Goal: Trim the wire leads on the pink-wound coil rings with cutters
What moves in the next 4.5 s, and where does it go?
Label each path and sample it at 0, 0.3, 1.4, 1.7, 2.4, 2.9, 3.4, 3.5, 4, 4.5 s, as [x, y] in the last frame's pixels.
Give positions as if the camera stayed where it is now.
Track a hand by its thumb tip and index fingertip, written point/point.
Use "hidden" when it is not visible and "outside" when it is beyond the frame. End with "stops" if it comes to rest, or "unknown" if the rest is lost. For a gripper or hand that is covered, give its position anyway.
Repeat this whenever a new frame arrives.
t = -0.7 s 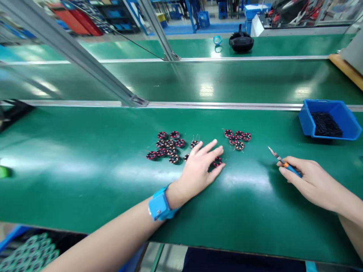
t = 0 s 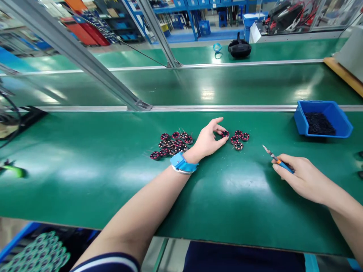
blue-handled wire cutters: [277, 160] [267, 162] [268, 158] [267, 158] [277, 152] [279, 151] [281, 159] [284, 169] [278, 177] [277, 176]
pink-wound coil ring: [225, 134] [256, 177] [255, 172] [254, 171] [254, 169] [258, 179] [258, 182] [258, 181] stops
left hand: [228, 140]/[225, 120] [255, 185]/[263, 153] [258, 166]/[250, 168] [244, 151]/[239, 153] [258, 181]/[255, 169] [262, 192]/[253, 173] [260, 194]/[260, 178] [260, 192]/[261, 176] [260, 189]/[261, 172] [261, 189]/[261, 171]
right hand: [272, 166]/[278, 174] [256, 179]/[259, 177] [253, 174]/[256, 171] [254, 170]/[254, 171] [257, 173]/[263, 163] [258, 170]/[265, 162] [276, 172]/[272, 171] [282, 181]/[275, 182] [277, 183]/[288, 196] [276, 183]/[287, 198]

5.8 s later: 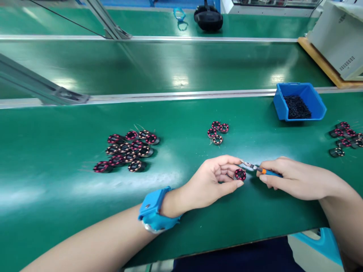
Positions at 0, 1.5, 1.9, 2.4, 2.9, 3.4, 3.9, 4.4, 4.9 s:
left hand: [245, 186]/[244, 166] [243, 191]/[243, 171] [243, 191]/[244, 172] [242, 191]/[245, 172] [243, 192]/[245, 173] [243, 192]/[245, 170] [242, 193]/[244, 173] stops
right hand: [259, 177]/[270, 188] [264, 179]/[269, 183] [263, 180]/[269, 185] [263, 178]/[272, 184] [264, 179]/[272, 184] [263, 174]/[275, 182] [263, 179]/[268, 185] [263, 181]/[270, 187] [264, 182]/[269, 186]

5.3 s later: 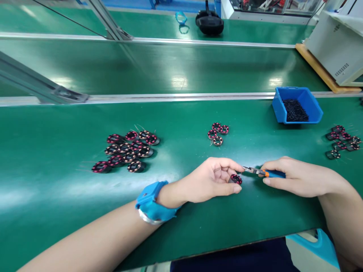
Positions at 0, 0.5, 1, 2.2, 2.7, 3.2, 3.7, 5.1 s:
blue-handled wire cutters: [263, 174] [265, 166] [265, 154] [255, 152] [255, 149] [253, 152] [254, 146] [276, 134]
pink-wound coil ring: [236, 179] [236, 180] [185, 159] [160, 141] [160, 141] [160, 141] [160, 141] hidden
pink-wound coil ring: [212, 134] [212, 134] [212, 134] [239, 173] [239, 174] [237, 175] [238, 177] [163, 150]
left hand: [242, 194]/[246, 175] [242, 194]/[246, 173] [189, 161]/[190, 153] [248, 178]/[239, 170] [249, 182]/[235, 175] [249, 182]/[235, 175] [250, 185]/[233, 176] [199, 154]/[188, 137]
right hand: [263, 181]/[274, 187] [263, 175]/[274, 183] [262, 161]/[265, 166] [244, 174]/[243, 162] [242, 163]/[244, 154] [244, 170]/[247, 162] [238, 162]/[245, 155] [259, 148]/[263, 143]

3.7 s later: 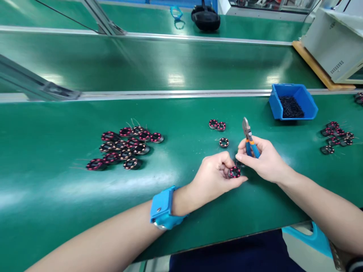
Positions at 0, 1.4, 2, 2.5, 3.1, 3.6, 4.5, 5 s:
blue-handled wire cutters: [250, 142] [272, 130] [253, 142] [254, 141] [252, 143] [252, 143] [253, 140] [254, 144]
pink-wound coil ring: [234, 172] [155, 146] stops
pale-wound black coil ring: [224, 142] [224, 142] [242, 159] [241, 159] [241, 161] [241, 161] [241, 163] [242, 171]
left hand: [246, 180]/[230, 172] [196, 151]/[184, 134] [250, 174]/[240, 160] [237, 152]/[226, 164] [237, 161]/[221, 169] [227, 136]/[220, 146] [246, 174]/[243, 161] [245, 180]/[238, 167]
right hand: [235, 158]/[241, 151] [255, 144]/[259, 139] [241, 161]/[245, 154] [238, 160]/[245, 154] [238, 164]/[244, 157] [237, 163]/[243, 157] [238, 157]/[244, 147] [241, 161]/[247, 151]

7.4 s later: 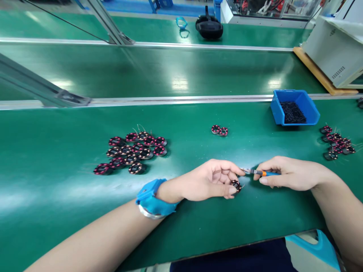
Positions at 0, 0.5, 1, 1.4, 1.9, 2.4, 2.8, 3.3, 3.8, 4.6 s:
blue-handled wire cutters: [261, 173] [261, 170] [261, 172] [261, 173] [261, 168] [264, 175] [264, 175] [264, 175] [265, 159] [263, 148]
left hand: [239, 197]/[245, 177] [240, 198]/[243, 174] [240, 196]/[242, 174] [240, 197]/[242, 175] [240, 199]/[242, 174] [239, 199]/[243, 181] [238, 198]/[245, 179] [239, 198]/[245, 179] [236, 192]/[242, 169] [204, 141]/[204, 120]
right hand: [259, 183]/[262, 188] [259, 178]/[258, 183] [258, 181]/[266, 187] [258, 182]/[266, 188] [259, 177]/[259, 183] [262, 185]/[260, 187] [263, 187]/[260, 187] [262, 185]/[261, 188] [261, 168]/[258, 171] [259, 154]/[262, 160]

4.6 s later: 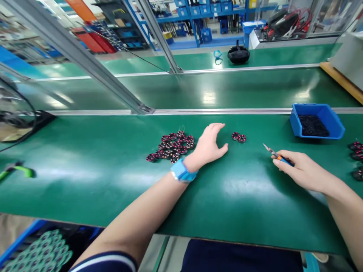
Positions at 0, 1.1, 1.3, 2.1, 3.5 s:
blue-handled wire cutters: [277, 156] [268, 156] [271, 155] [273, 152] [273, 149]
pink-wound coil ring: [235, 136] [241, 167] [239, 168] [256, 166] [263, 157]
left hand: [225, 144]/[226, 127] [252, 175]/[240, 167] [245, 173]/[240, 165] [256, 170]/[263, 166] [266, 156]/[255, 158]
right hand: [273, 160]/[277, 168] [260, 168]/[259, 165] [263, 166]/[261, 163] [262, 165]/[262, 159] [262, 158]/[264, 158]

